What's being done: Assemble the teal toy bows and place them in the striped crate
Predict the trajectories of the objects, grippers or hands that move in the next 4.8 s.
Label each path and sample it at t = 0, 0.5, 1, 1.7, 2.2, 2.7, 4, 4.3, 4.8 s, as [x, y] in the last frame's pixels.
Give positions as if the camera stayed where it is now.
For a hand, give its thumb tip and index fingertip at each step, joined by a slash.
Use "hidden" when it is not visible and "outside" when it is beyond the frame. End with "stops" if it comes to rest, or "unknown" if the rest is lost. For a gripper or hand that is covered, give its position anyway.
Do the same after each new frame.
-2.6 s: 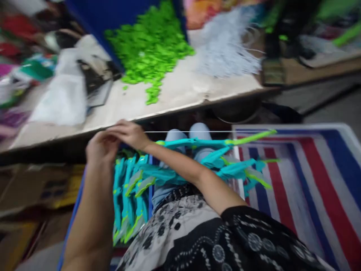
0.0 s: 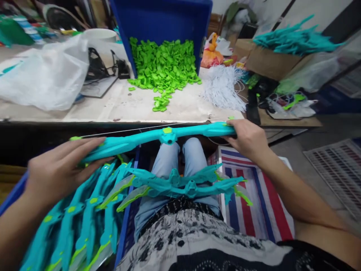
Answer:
teal toy bow with green tips: [168, 135] [143, 134] [87, 124] outside outside outside hidden hidden hidden
teal toy bow with green tips: [174, 178] [174, 178] [174, 178] [174, 178] [174, 178] [174, 178] [174, 178] [174, 178] [187, 152]
teal toy bow with green tips: [191, 189] [191, 189] [191, 189] [191, 189] [191, 189] [191, 189] [188, 188] [185, 183] [188, 182]
small green plastic cap: hidden hidden hidden hidden hidden hidden [168, 110] [187, 114] [187, 117]
white bow string: [144, 128] [107, 127] [100, 151] outside outside hidden hidden hidden hidden
right hand: [224, 135]/[225, 122] [202, 133]/[198, 121] [163, 141]/[156, 128] [103, 194]/[91, 180] [162, 166]/[160, 157] [182, 173]/[180, 164] [168, 110]/[167, 106] [183, 114]/[183, 113] [187, 118]/[187, 118]

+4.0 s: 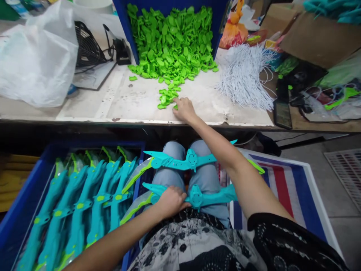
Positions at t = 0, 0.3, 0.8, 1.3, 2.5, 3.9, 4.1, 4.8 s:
small green plastic cap: [175, 107] [197, 113] [197, 117] [197, 157] stops
small green plastic cap: hidden hidden hidden hidden hidden [207, 115] [208, 117] [198, 192]
left hand: [191, 206]/[183, 201] [184, 178]/[183, 174] [197, 157]/[190, 158] [200, 151]/[195, 154] [204, 151]/[197, 153] [195, 164]/[196, 152] [198, 173]/[199, 162] [200, 183]/[197, 188]
right hand: [175, 108]/[174, 101] [193, 113]/[193, 111] [199, 119]/[198, 118] [200, 162]/[198, 159] [288, 118]/[298, 110] [208, 115]/[202, 114] [207, 117]/[203, 115] [203, 199]/[196, 193]

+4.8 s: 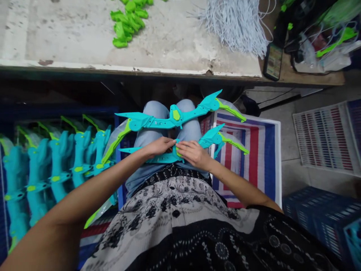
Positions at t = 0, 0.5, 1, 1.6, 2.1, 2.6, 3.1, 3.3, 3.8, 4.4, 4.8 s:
small green plastic cap: hidden hidden hidden [139, 47] [166, 58] [175, 83] [177, 121] stops
left hand: [179, 142]/[177, 148] [181, 147]/[173, 149] [176, 143]/[173, 138] [176, 119]/[171, 116] [179, 116]/[177, 115] [180, 113]/[179, 117] [179, 110]/[176, 118] [179, 116]/[178, 115] [183, 117]/[179, 115] [184, 117]/[178, 120] [185, 119]/[177, 119]
right hand: [182, 156]/[175, 152] [178, 155]/[179, 142] [171, 123]/[168, 119] [136, 41]/[144, 52] [167, 58]/[160, 53] [172, 86]/[170, 81] [174, 126]/[174, 121] [172, 126]/[176, 118] [176, 128]/[177, 118] [175, 126]/[177, 107] [174, 127]/[176, 106]

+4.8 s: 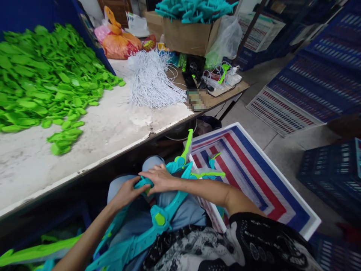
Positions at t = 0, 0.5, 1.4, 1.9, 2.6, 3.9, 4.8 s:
small green plastic cap: hidden hidden hidden hidden hidden [129, 138] [133, 157]
left hand: [150, 186]/[146, 186] [151, 184]/[148, 187] [149, 187]/[147, 185] [149, 188]/[149, 183] [149, 185]/[147, 183] [170, 235]/[157, 202] [156, 213]/[152, 223]
right hand: [146, 197]/[139, 174] [205, 118]/[206, 101] [149, 196]/[145, 186] [149, 195]/[145, 178] [143, 182]/[141, 172] [123, 141]/[129, 130] [133, 162]/[133, 156]

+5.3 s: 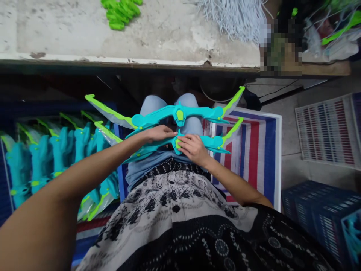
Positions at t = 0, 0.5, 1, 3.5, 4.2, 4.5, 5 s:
teal toy bow with green tips: [179, 114] [179, 114] [177, 113] [170, 120] [177, 112] stops
white bow string: hidden hidden hidden hidden [238, 89] [236, 92] [245, 100]
white bow string: hidden hidden hidden hidden [235, 91] [235, 92] [245, 101]
left hand: [180, 134]/[172, 141] [181, 143]/[176, 141] [169, 153]/[179, 146] [184, 120]/[187, 111] [239, 107]/[230, 111] [229, 118]/[228, 112] [234, 125]/[227, 121]
right hand: [178, 149]/[175, 145] [176, 148]/[177, 131] [188, 116]/[187, 106] [249, 31]/[250, 30] [233, 115]/[229, 116] [235, 116]/[230, 117] [233, 121]/[225, 124]

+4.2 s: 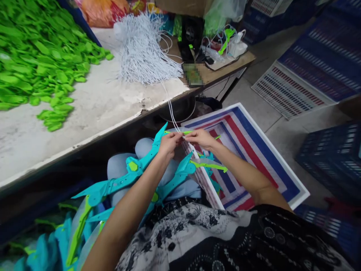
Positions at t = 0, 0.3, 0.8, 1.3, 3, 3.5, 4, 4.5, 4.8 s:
white bow string: [173, 120] [175, 121] [187, 122] [199, 123] [217, 174] [203, 186] stops
white bow string: [175, 120] [177, 120] [188, 122] [202, 118] [216, 160] [210, 158] [206, 153] [200, 143] [201, 144]
left hand: [185, 131]/[183, 135] [185, 141]/[184, 135] [192, 146]/[188, 142] [217, 178]/[214, 178] [217, 176]/[207, 179] unknown
right hand: [184, 139]/[185, 139] [186, 139]/[186, 139] [187, 145]/[186, 147] [225, 163]/[225, 166] [224, 163]/[219, 168] [225, 167]/[224, 173] [220, 149]/[215, 152] [196, 150]/[195, 148] [198, 147]/[197, 147]

